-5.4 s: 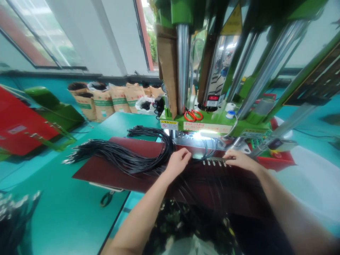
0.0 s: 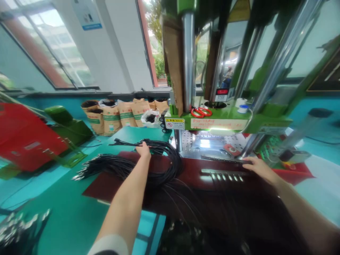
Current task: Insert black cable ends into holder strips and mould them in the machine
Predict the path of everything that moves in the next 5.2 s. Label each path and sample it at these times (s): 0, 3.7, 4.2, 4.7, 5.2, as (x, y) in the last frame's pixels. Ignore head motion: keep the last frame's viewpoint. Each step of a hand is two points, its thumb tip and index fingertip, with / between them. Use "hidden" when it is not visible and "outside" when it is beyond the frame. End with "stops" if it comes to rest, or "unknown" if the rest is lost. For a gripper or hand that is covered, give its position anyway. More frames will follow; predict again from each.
metal holder strip: (223, 172) (211, 141) (212, 141) (211, 137) (212, 138)
small bunch of black cables: (227, 198) (210, 169) (212, 170) (210, 171) (212, 169)
left hand: (145, 141)/(144, 142) (203, 140)/(202, 139) (203, 142)/(203, 141) (210, 143)/(209, 143) (211, 139)/(210, 137)

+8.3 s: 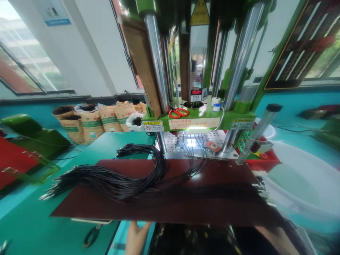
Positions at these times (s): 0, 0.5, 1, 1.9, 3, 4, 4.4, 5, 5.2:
bunch of black cables with metal plugs: hidden hidden hidden hidden (205, 170) (253, 216) (255, 248) (236, 224) (231, 218)
right hand: (253, 219)/(250, 199) (253, 216)/(251, 202) (252, 216)/(251, 209) (253, 221)/(253, 214) (266, 234)/(260, 225) (240, 211)/(225, 198) (260, 189)/(259, 200) (260, 196)/(261, 200) (247, 223)/(249, 229)

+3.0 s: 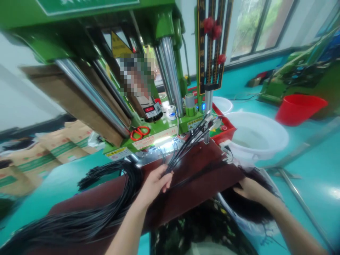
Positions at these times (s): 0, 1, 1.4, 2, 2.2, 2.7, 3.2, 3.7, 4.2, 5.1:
metal holder strip: hidden hidden hidden hidden hidden hidden hidden (188, 154) (197, 162) (195, 159)
bunch of black cables with metal plugs: (173, 163) (214, 185) (213, 213) (200, 200) (197, 196) (207, 207) (193, 198) (182, 198) (197, 205) (196, 205)
left hand: (172, 173)/(172, 175) (218, 195)/(217, 198) (225, 221)/(206, 190) unknown
right hand: (235, 189)/(231, 184) (203, 186)/(192, 181) (211, 161)/(210, 172) (217, 165)/(219, 168) (208, 194)/(211, 198) (201, 172)/(188, 172) (184, 162)/(178, 161) (193, 157)/(193, 157) (205, 167)/(205, 175) (205, 169)/(202, 164)

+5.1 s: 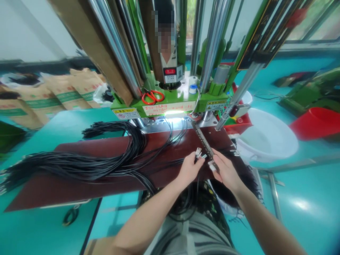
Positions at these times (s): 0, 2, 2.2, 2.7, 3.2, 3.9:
metal holder strip: (204, 142) (198, 147) (197, 147) (196, 149) (197, 149) (200, 151)
left hand: (203, 157)/(201, 160) (195, 152)/(191, 157) (197, 152)/(192, 158) (188, 148)/(190, 157) (190, 149)/(187, 159) (177, 149)/(179, 155)
right hand: (213, 155)/(209, 148) (208, 158)/(204, 152) stops

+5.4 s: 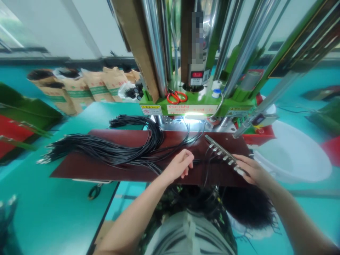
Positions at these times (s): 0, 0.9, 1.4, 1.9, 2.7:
left hand: (194, 155)/(193, 158) (191, 129)/(189, 127) stops

